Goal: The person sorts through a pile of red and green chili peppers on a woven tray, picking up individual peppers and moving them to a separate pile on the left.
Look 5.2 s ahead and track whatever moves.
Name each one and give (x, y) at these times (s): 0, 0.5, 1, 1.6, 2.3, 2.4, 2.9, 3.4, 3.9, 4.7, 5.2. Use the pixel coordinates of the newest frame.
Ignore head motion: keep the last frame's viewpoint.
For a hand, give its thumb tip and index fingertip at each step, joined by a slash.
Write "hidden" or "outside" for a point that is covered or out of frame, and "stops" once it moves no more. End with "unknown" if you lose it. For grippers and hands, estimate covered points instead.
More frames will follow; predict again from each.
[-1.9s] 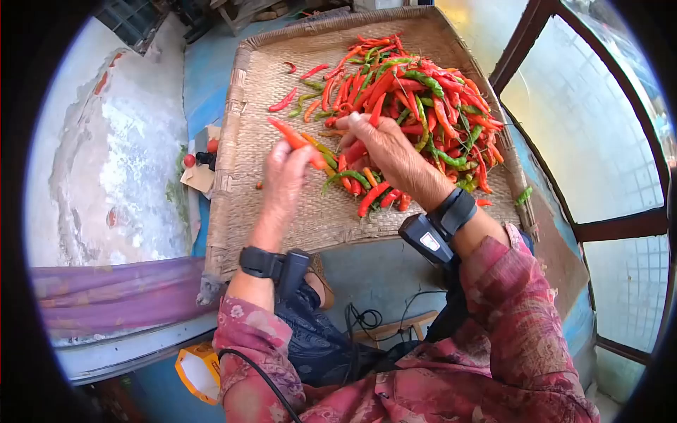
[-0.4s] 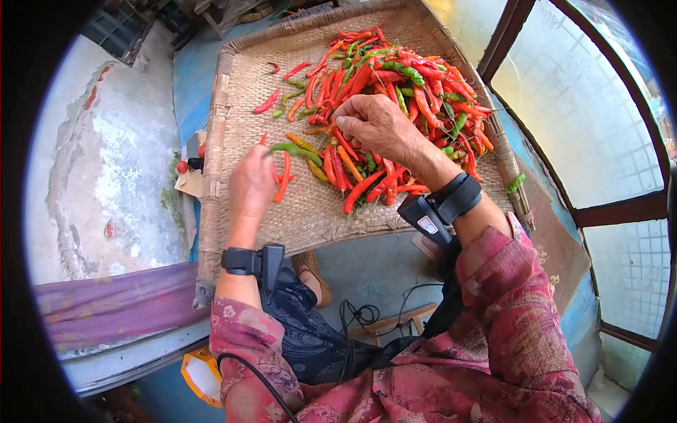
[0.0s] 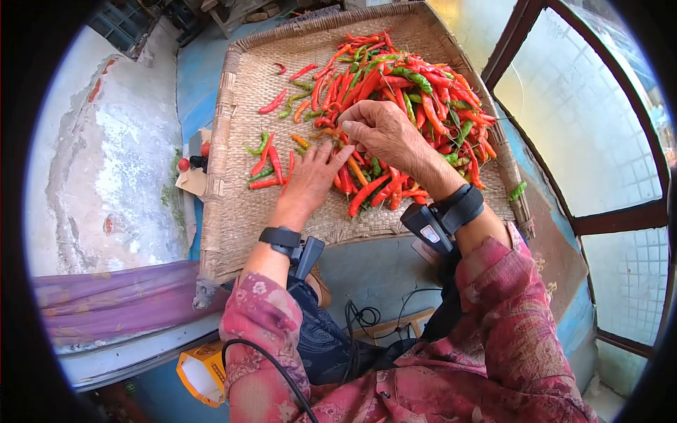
large orange-red chili: hidden hidden (324, 112) (414, 69) (424, 62) (419, 65) (372, 87) (377, 86) (356, 100) (334, 116) (374, 88)
long orange chili: hidden hidden hidden (401, 67) (404, 52) (399, 54) (355, 87) (360, 88) (264, 146) hidden hidden
plump red chili: hidden hidden hidden (363, 105) (372, 106) (367, 111) (343, 140) (251, 144) hidden hidden hidden
tapered red chili: hidden hidden hidden hidden hidden hidden hidden hidden hidden (281, 141) (260, 144)
left hand: (322, 172)/(349, 147) (340, 156)/(347, 140) (345, 126)/(345, 114) (322, 117)/(336, 121) (248, 142)/(218, 130) (264, 141)/(237, 125) (343, 157)/(333, 155) (259, 141)/(247, 132) (267, 140)/(267, 141) (261, 128)/(270, 132) (329, 167)/(327, 154)
right hand: (345, 124)/(346, 125) (367, 113)/(364, 115) (322, 155)/(344, 91) (382, 80)/(381, 90) (381, 72)/(380, 86) (376, 75)/(376, 89) (335, 105)/(343, 121) (348, 98)/(349, 114) (327, 122)/(328, 137) (313, 142)/(306, 141) (350, 109)/(354, 107)

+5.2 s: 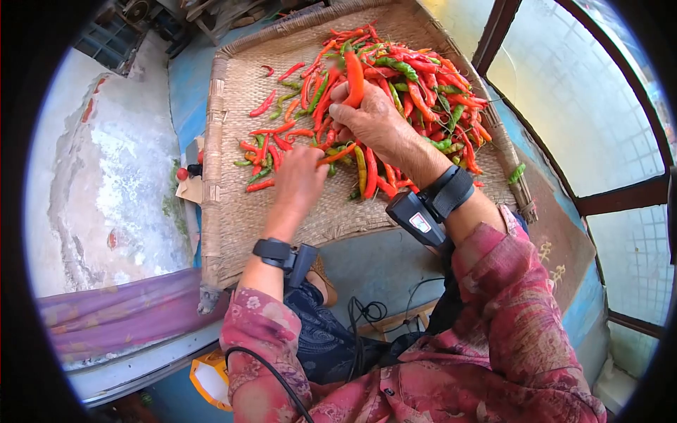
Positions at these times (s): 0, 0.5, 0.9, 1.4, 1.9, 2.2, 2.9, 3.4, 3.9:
large orange-red chili: (354, 79) (342, 80) (306, 117) (291, 137) (224, 158) (241, 169) (259, 171) stops
thin yellow-orange chili: (336, 155) (310, 178) (310, 178) (310, 178) (310, 178) (310, 178) (310, 178) (310, 178) (306, 186)
curved red chili: (275, 158) (275, 161) (293, 157) (243, 167) hidden hidden hidden hidden hidden
yellow-green chili: (361, 169) (361, 169) hidden hidden hidden (329, 160) (239, 161) hidden hidden
left hand: (321, 163)/(318, 150) (269, 160)/(263, 162) (269, 135)/(274, 137) (302, 142)/(312, 147) (213, 151)/(220, 156) (225, 154)/(229, 160) (224, 147)/(230, 154) (235, 154)/(231, 151) (242, 150)/(246, 150)
right hand: (333, 103)/(338, 101) (336, 96)/(344, 117) (308, 135)/(323, 145) (300, 151)/(315, 154) (346, 169)/(353, 164) (350, 144)/(355, 143) (328, 151)/(323, 142) (306, 130)/(312, 127) (317, 170)/(316, 165)

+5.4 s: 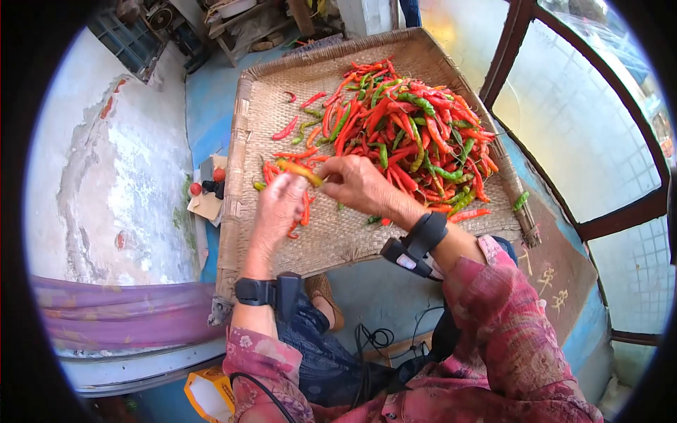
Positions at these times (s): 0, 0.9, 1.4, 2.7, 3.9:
orange and green chili: (299, 171) (349, 159) (362, 159) (306, 184) hidden
left hand: (301, 179)/(302, 180) (357, 153)/(363, 157) (374, 156)/(376, 161) (290, 156)/(287, 152) (345, 152)/(359, 160)
right hand: (325, 187)/(323, 181) (434, 106)/(433, 94) (435, 116)/(443, 108) (431, 110)/(437, 106) (424, 135)/(440, 134)

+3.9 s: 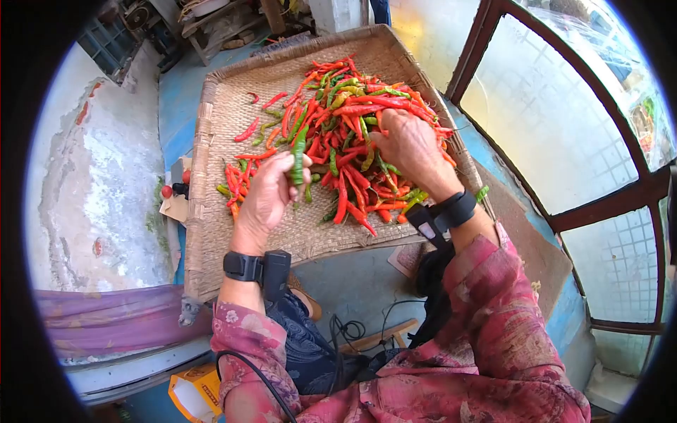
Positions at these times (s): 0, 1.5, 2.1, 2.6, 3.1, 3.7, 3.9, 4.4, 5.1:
wrinkled green chili: (299, 154) hidden hidden (252, 186) stops
thick red chili: hidden (356, 87) (251, 153) hidden hidden hidden hidden hidden hidden
bright red chili: hidden hidden (363, 108) (303, 149) (284, 190) hidden hidden hidden hidden
long red chili: hidden hidden hidden hidden hidden (384, 87) (395, 83) (338, 114) hidden
curved lime-green chili: hidden hidden hidden hidden hidden hidden hidden (373, 95) (320, 130)
left hand: (291, 155)/(306, 161) (284, 173)/(278, 165) (264, 157)/(260, 162) (314, 172)/(308, 172) (261, 180)/(253, 176) (317, 173)/(312, 170) (323, 164)/(319, 160) (328, 143)/(324, 146) (320, 164)/(319, 154)
right hand: (373, 133)/(390, 132) (384, 101)/(383, 94) (355, 116)/(361, 126) (312, 139)/(321, 135) (373, 116)/(377, 112) (405, 89)/(403, 84) (419, 79)/(420, 75) (378, 108)/(372, 96) (321, 151)/(322, 144)

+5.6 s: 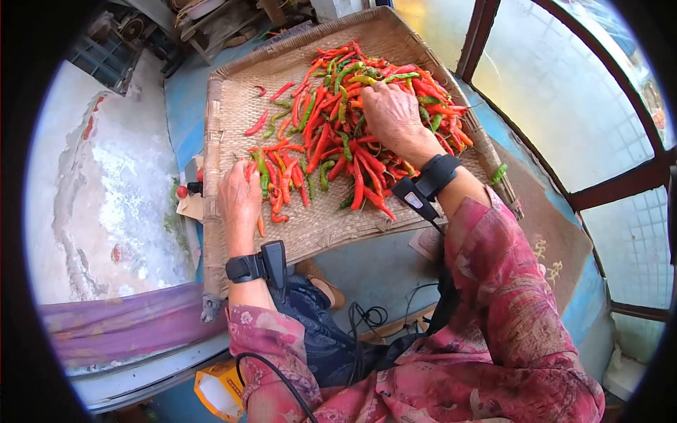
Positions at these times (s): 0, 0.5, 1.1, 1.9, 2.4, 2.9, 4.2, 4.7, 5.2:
curved lime-green chili: (260, 166) (251, 179) stops
small orange chili: hidden hidden (376, 76) (287, 124) hidden hidden hidden hidden hidden
pale yellow chili: hidden hidden hidden hidden (371, 87) (300, 121) (272, 175) stops
left hand: (254, 171)/(247, 165) (313, 158)/(308, 153) (329, 152)/(326, 142) (311, 136)/(307, 138) (280, 166)/(271, 157) (317, 130)/(328, 132) (326, 159)/(322, 153) (334, 157)/(329, 142) (314, 158)/(305, 143)
right hand: (369, 108)/(372, 100) (365, 120)/(368, 110) (393, 69)/(391, 65) (362, 80)/(360, 85) (392, 102)/(398, 102) (330, 147)/(342, 140) (368, 138)/(374, 138) (391, 84)/(393, 79) (349, 97)/(349, 113)

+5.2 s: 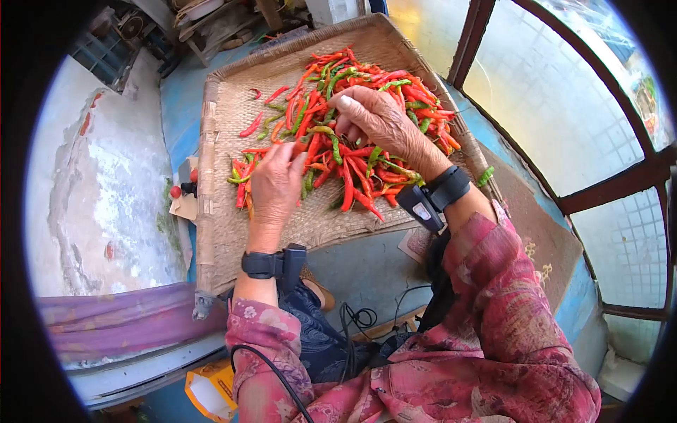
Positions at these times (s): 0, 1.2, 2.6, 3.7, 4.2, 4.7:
slim red chili: hidden hidden hidden hidden (313, 149) (270, 152)
left hand: (306, 158)/(298, 144) (255, 176)/(248, 173) (260, 184)/(253, 175) (312, 172)/(307, 166) (327, 158)/(324, 144) (262, 163)/(260, 152)
right hand: (341, 100)/(340, 116) (385, 150)/(383, 142) (390, 94)/(390, 89) (385, 110)/(383, 106) (382, 96)/(379, 93) (375, 137)/(385, 133)

